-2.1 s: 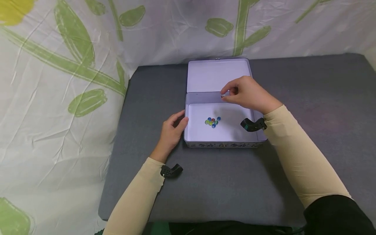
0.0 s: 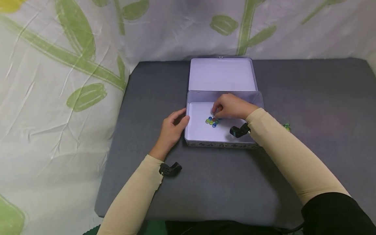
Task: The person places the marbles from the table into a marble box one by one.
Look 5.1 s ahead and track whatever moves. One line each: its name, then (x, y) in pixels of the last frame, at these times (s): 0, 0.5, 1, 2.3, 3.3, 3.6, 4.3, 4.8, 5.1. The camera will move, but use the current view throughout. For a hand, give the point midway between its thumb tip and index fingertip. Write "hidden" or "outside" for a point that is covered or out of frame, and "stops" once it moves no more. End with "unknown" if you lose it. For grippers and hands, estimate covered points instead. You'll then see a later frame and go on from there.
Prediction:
right hand: (211, 116) (211, 115) (209, 110) (241, 103) (263, 110) (269, 114) (285, 123) (283, 122) (279, 121)

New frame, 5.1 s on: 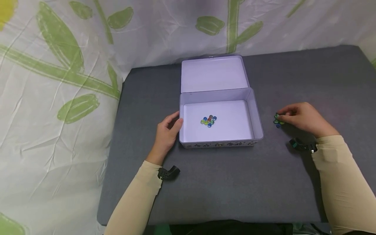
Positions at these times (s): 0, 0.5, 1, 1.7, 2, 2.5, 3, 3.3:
green glass marble: (277, 116) (274, 115) (271, 107) (251, 92) (232, 92) (216, 93) (204, 96) (202, 101)
right hand: (273, 116) (271, 114) (267, 107) (246, 95) (230, 94) (213, 96) (201, 98) (199, 103)

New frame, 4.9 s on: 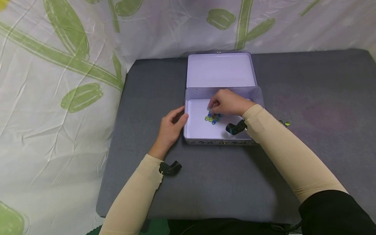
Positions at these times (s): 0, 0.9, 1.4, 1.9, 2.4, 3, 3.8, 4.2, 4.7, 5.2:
yellow-green glass marble: (287, 123) (287, 123) (287, 123) (287, 123) (287, 123) (287, 123) (288, 124) (288, 123) (287, 116) (276, 105)
right hand: (207, 110) (206, 104) (214, 93) (233, 93) (259, 98) (277, 111) (283, 124) (284, 124) (283, 117) (271, 107)

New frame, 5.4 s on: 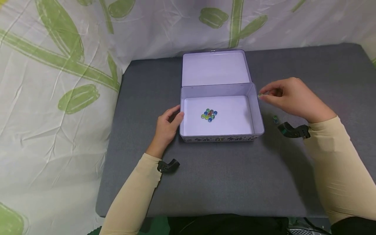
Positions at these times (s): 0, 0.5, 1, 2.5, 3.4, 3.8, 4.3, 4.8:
yellow-green glass marble: (259, 96) (234, 86) (221, 100) (219, 112) stops
right hand: (256, 97) (231, 89) (218, 102) (217, 112) (247, 99) (261, 105) (268, 111) (270, 117)

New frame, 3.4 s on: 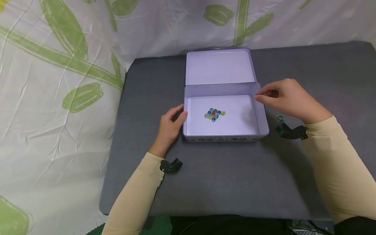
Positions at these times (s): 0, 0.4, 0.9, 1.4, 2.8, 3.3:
green glass marble: (280, 117) (280, 117) (280, 117) (280, 117) (267, 96) (231, 98)
right hand: (252, 99) (266, 105) (273, 111) (275, 117) (262, 99) (230, 100)

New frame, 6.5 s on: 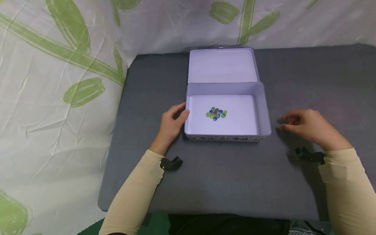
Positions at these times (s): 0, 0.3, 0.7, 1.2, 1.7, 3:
blue glass marble: (281, 125) (281, 125) (286, 127) (286, 118) (277, 103) (221, 112)
right hand: (276, 124) (276, 127) (280, 127) (280, 120) (272, 106) (219, 113)

